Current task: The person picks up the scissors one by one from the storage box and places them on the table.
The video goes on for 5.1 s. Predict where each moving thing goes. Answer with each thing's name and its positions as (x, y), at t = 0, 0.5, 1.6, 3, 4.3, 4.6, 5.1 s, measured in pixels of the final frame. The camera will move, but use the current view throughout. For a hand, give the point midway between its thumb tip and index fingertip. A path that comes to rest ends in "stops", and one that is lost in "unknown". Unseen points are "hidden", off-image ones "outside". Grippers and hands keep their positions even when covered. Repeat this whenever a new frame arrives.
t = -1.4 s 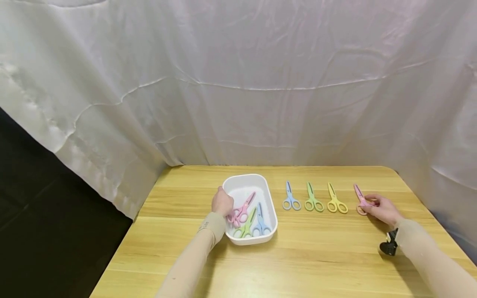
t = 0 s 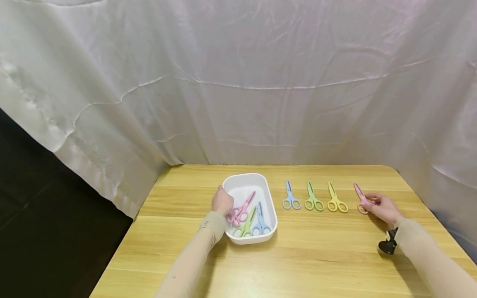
right hand: (365, 200) (364, 200) (364, 188) (258, 188) (247, 210) (247, 213) (247, 217)

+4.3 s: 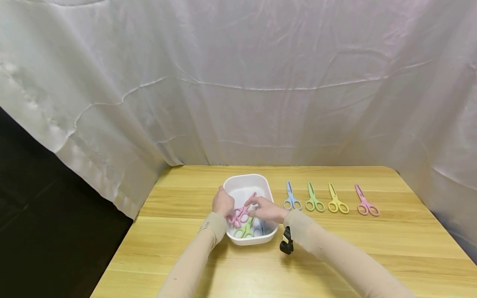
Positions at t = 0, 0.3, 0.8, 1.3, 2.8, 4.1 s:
right hand: (248, 211) (247, 214) (247, 218) (247, 222) (248, 227) (251, 231)

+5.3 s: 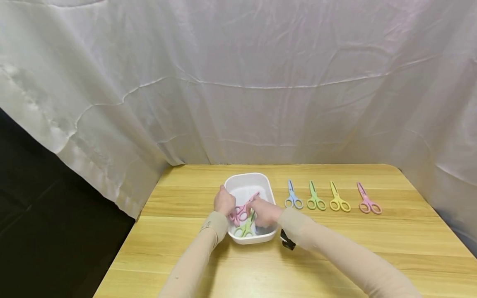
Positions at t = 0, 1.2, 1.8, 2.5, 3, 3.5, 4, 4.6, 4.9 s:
blue scissors: (262, 229) (262, 226) (262, 226) (260, 222) (258, 218) (255, 212) (254, 206) (254, 203) (255, 202)
right hand: (257, 221) (258, 219) (258, 221) (255, 217) (254, 214) (251, 205) (252, 198) stops

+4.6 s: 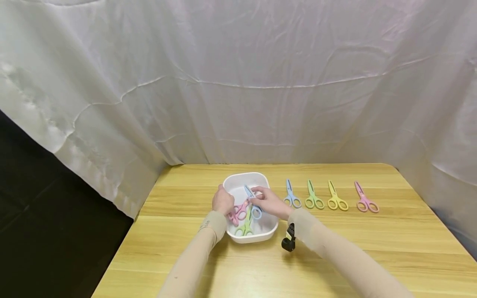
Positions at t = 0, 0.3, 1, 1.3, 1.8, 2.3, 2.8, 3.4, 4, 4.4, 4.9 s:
blue scissors: (253, 202) (254, 201) (258, 198) (261, 196) (270, 197) (281, 201) (289, 208) (294, 219) (296, 225) (297, 230) (298, 234)
right hand: (251, 195) (251, 195) (256, 189) (260, 188) (270, 188) (280, 194) (288, 202) (293, 212) (294, 219) (294, 223) (295, 229)

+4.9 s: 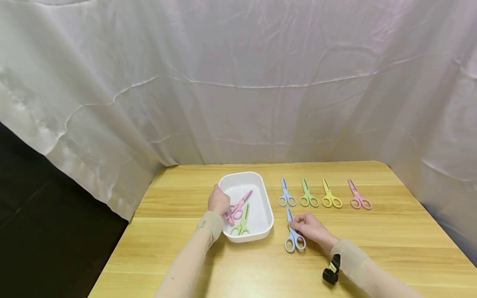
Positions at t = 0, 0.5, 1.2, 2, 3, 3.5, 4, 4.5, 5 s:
blue scissors: (293, 232) (293, 234) (293, 235) (293, 235) (293, 236) (295, 244) stops
right hand: (291, 227) (293, 230) (295, 233) (295, 234) (295, 234) (296, 224) (276, 214) (269, 217) (266, 222)

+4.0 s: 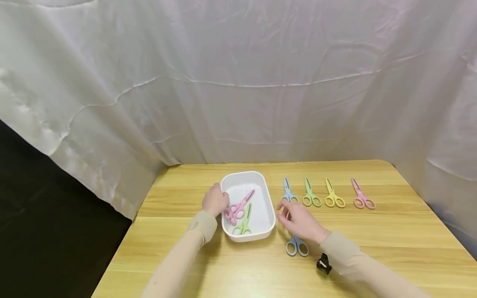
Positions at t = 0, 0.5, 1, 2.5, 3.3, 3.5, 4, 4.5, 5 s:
left hand: (223, 188) (224, 191) (223, 191) (226, 202) stops
right hand: (277, 214) (270, 217) (268, 222) (229, 202) (227, 207) (225, 209) stops

